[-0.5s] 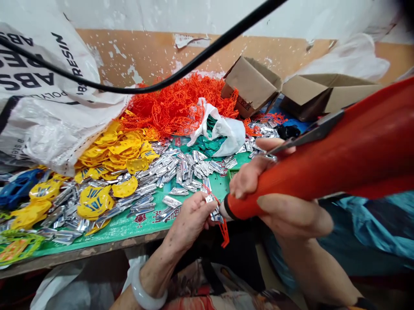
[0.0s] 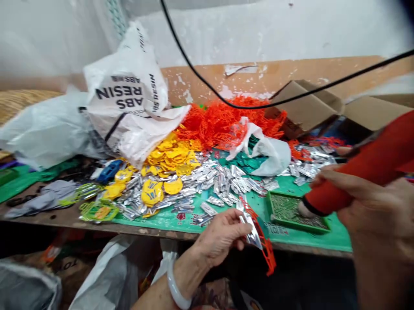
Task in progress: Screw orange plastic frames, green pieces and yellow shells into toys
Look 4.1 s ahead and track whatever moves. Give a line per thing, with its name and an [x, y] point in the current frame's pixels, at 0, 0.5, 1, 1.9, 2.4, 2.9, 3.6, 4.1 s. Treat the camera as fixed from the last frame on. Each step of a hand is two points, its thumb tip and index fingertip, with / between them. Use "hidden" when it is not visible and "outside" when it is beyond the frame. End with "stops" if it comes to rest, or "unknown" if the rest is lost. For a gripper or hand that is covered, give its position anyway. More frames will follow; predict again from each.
red electric screwdriver: [369, 165] [399, 109] stops
orange plastic frame with silver and green pieces: [257, 234] [221, 248] [189, 236] [222, 229] [234, 217] [233, 214] [235, 217] [237, 217]
yellow plastic shell: [173, 186] [173, 186] [173, 186] [226, 213] [242, 218] [266, 224] stops
left hand: [255, 227]/[249, 224] [215, 255]/[215, 229] [187, 218]/[189, 223] [223, 221]/[221, 213] [232, 232]/[238, 204] [243, 237]/[265, 222] [247, 241]/[270, 224] [248, 242]/[271, 226]
right hand: [321, 168]/[348, 166] [232, 173]/[235, 159] [178, 189]/[177, 191] [235, 212]/[221, 197] [238, 233]/[236, 196] [276, 247]/[269, 206] [275, 248]/[268, 208] [270, 247]/[265, 208]

